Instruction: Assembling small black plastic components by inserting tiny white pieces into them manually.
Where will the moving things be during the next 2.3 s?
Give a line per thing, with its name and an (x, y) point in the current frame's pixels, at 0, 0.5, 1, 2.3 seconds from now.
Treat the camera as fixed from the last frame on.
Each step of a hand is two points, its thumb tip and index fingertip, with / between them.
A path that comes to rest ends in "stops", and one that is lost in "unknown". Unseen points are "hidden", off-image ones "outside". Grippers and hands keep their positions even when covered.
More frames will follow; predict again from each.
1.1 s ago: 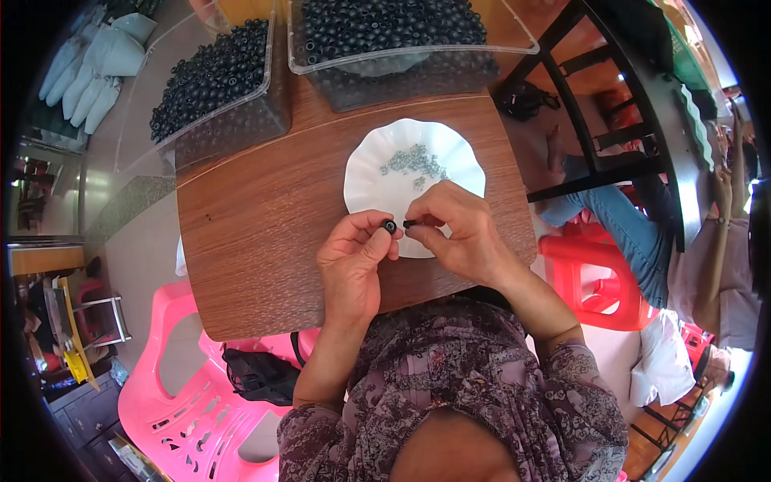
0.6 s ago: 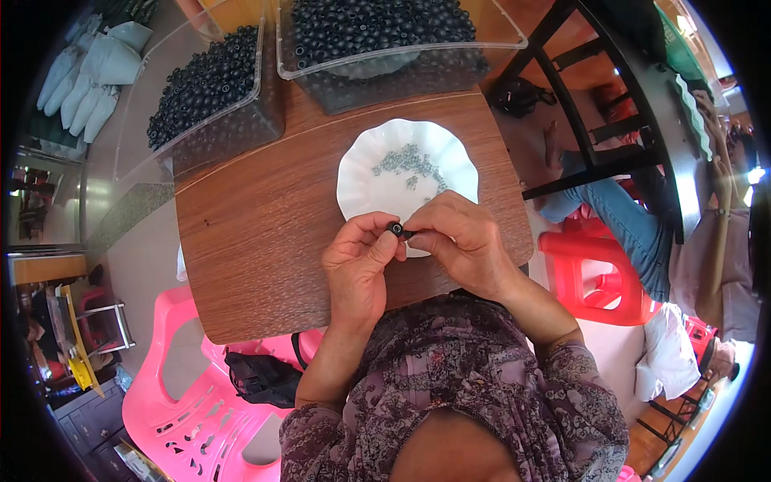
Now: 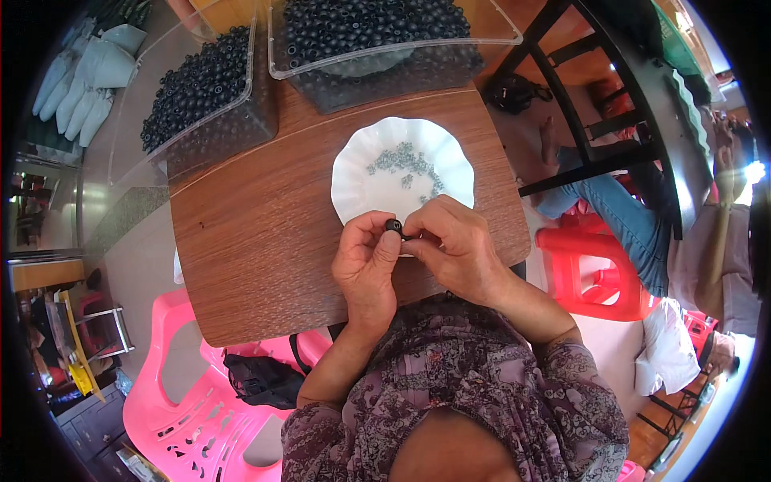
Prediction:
round black plastic component: (393, 225) (403, 227) (410, 232) (421, 235)
small narrow black plastic piece: (406, 237) (418, 223) hidden (429, 229)
left hand: (395, 231)/(387, 216) (402, 234)/(400, 219) (409, 238)/(406, 223) (420, 238)/(419, 230)
right hand: (412, 244)/(413, 231) (425, 235)/(425, 217) (426, 236)/(420, 221) (440, 232)/(436, 223)

